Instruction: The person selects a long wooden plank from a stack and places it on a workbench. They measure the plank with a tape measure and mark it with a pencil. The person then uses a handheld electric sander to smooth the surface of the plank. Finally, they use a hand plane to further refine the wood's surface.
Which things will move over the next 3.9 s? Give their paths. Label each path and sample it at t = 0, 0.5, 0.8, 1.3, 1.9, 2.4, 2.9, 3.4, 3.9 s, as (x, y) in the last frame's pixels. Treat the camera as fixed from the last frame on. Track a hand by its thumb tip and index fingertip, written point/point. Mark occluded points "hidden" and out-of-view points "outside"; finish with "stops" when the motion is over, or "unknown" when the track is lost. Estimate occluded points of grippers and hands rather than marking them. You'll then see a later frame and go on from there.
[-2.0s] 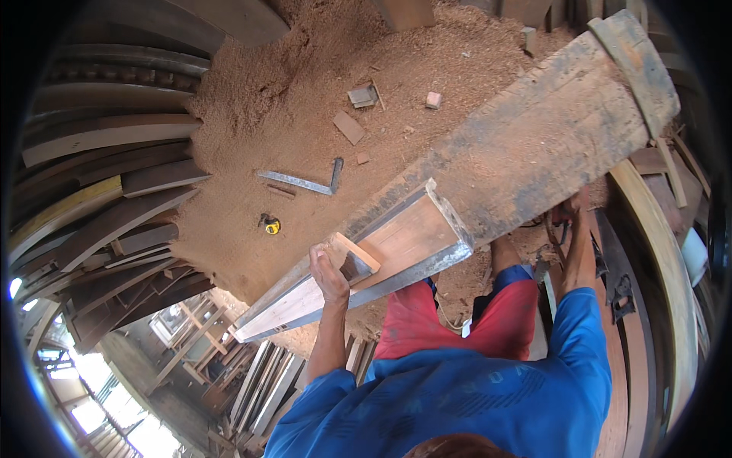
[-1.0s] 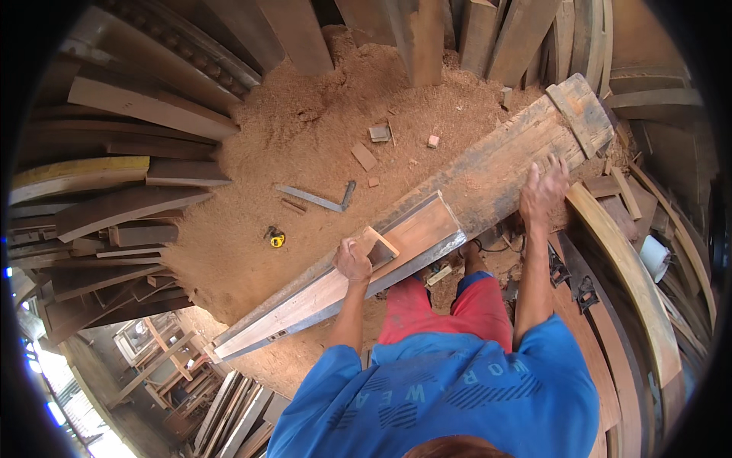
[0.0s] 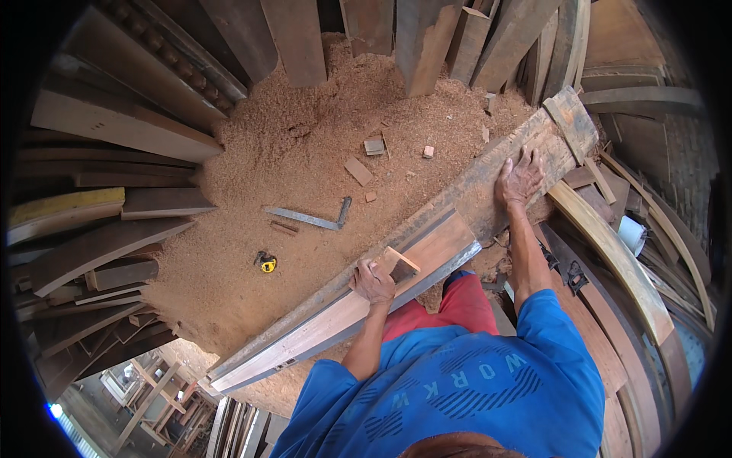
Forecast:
small wooden block with a dark face: (399, 266) (399, 265) (400, 264) (402, 252) (371, 296) (372, 275) (379, 275) (427, 270) (436, 225)
left hand: (374, 264)/(371, 262) (375, 262)/(370, 261) (378, 261)/(373, 260) (384, 246)/(380, 243) (349, 304)/(355, 298) (352, 286)/(357, 279) (356, 288)/(359, 277) (414, 269)/(411, 258) (445, 325)/(449, 319)
right hand: (509, 161)/(526, 147) (507, 158)/(525, 145) (509, 154)/(526, 141) (512, 165)/(516, 152) (442, 300)/(442, 292) (449, 293)/(451, 282) (451, 323)/(458, 317) (441, 288)/(436, 279) (443, 239)/(449, 233)

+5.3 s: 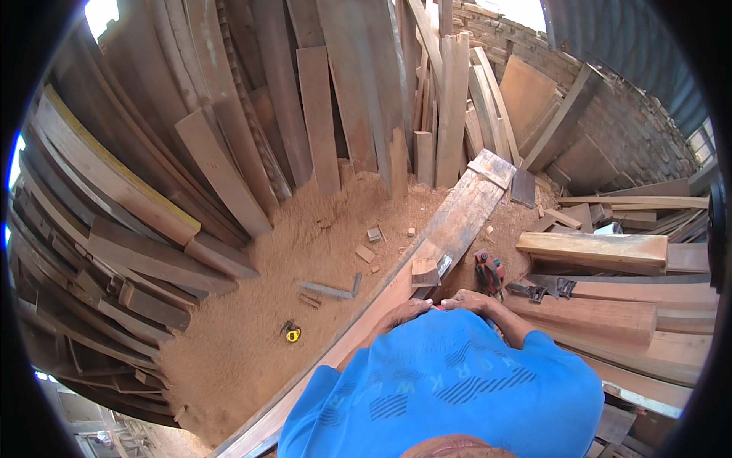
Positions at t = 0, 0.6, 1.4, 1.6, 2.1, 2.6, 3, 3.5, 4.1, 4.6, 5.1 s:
small wooden block with a dark face: (426, 271) (426, 271) (426, 271) (433, 276) (428, 281) (432, 278) (420, 284) (408, 287) (402, 286) stops
left hand: (433, 300)/(440, 314) (438, 310)/(440, 321) (426, 300)/(420, 280) (430, 298)/(429, 263) (425, 293)/(429, 261) (429, 293)/(431, 260) (417, 297)/(418, 264) (406, 302)/(406, 270) (398, 299)/(405, 269) (405, 300)/(408, 270) (397, 302)/(401, 272)
right hand: (444, 303)/(449, 311) (443, 314)/(462, 324) (463, 316)/(461, 321) (472, 341)/(472, 342) (477, 354)/(474, 355) (489, 331)/(486, 336) (472, 341)/(471, 345) (472, 370)/(470, 372) (466, 381)/(463, 383) (461, 394)/(459, 396) (476, 381)/(475, 383)

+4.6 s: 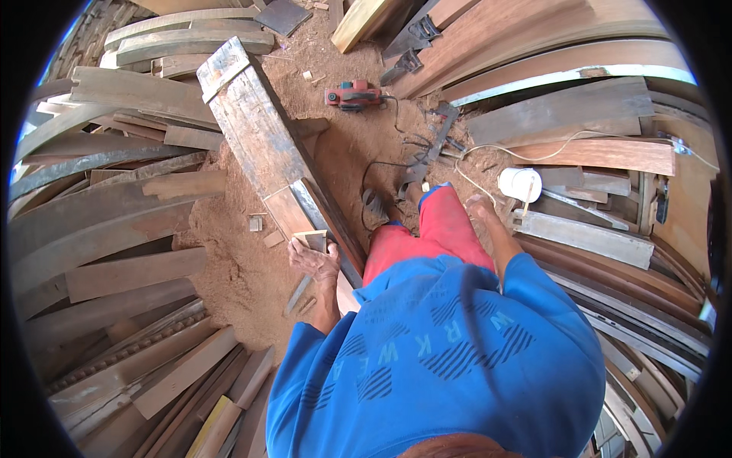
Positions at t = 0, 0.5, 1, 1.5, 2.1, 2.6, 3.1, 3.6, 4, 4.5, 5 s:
small wooden block with a dark face: (312, 242) (311, 242) (304, 253) (302, 253) (299, 253) (308, 242) (310, 233) (334, 265) (335, 263) (354, 305) (381, 342)
dark block-headed mallet: (444, 125) (444, 125) (444, 125) (443, 119) (449, 126) (431, 203) (435, 235) (433, 226) (411, 215) (350, 231) (326, 315)
black-handled steel chisel: hidden hidden (426, 141) (426, 141) (454, 143) (416, 205) (412, 241) (409, 254) (390, 257) (358, 270) (347, 325)
left hand: (326, 243)/(292, 234) (326, 249)/(292, 240) (325, 252)/(283, 254) unknown
right hand: (467, 205)/(467, 207) (463, 184)/(464, 185) (455, 157)/(458, 151) (449, 144)/(454, 136) (455, 150)/(459, 147) (413, 199)/(408, 196) (408, 215)/(411, 215) (415, 206)/(419, 209) (390, 198)/(394, 201) (337, 228)/(341, 225) (338, 312)/(338, 307)

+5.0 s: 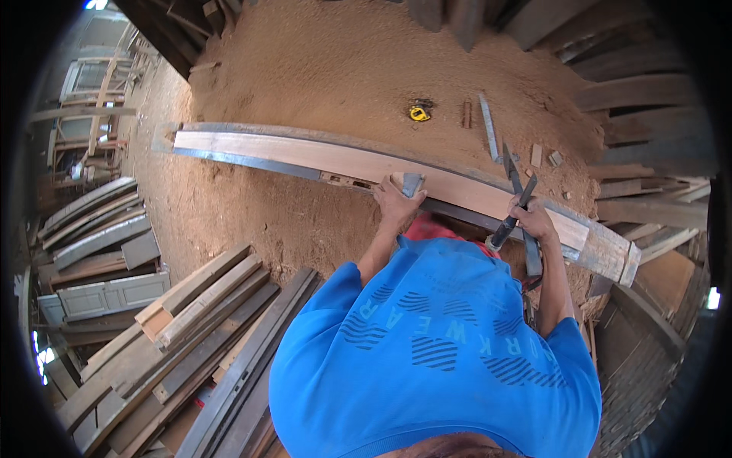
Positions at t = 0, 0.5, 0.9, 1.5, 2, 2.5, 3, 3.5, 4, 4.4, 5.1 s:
small wooden block with a dark face: (408, 183) (378, 196) (376, 201) (376, 205) (408, 191) (369, 173) (365, 179) (360, 179) (362, 180) (362, 180) (379, 188)
dark block-headed mallet: (520, 200) (439, 169) (460, 165) (442, 200) stops
black-handled steel chisel: (511, 220) (456, 189) (477, 188) (462, 196) (412, 167) (361, 157) (350, 166) (342, 167) (342, 168) (342, 169) (372, 161)
left hand: (420, 195)/(384, 177) (394, 198)/(358, 197) (390, 199)/(357, 206) (393, 201)/(356, 211) (424, 196)/(379, 190) (383, 190)/(387, 189) (385, 180)/(391, 184) (382, 183)/(389, 185) (365, 181)/(368, 186) (367, 181)/(369, 186) (360, 186)/(366, 185)
right hand: (512, 210)/(512, 211) (461, 199)/(466, 191) (477, 194)/(483, 186) (473, 199)/(475, 193) (418, 182)/(426, 186) (374, 167)/(374, 156) (364, 170)/(370, 160) (356, 173)/(362, 163) (355, 172)/(362, 163) (356, 174)/(362, 165) (381, 177)/(389, 173)

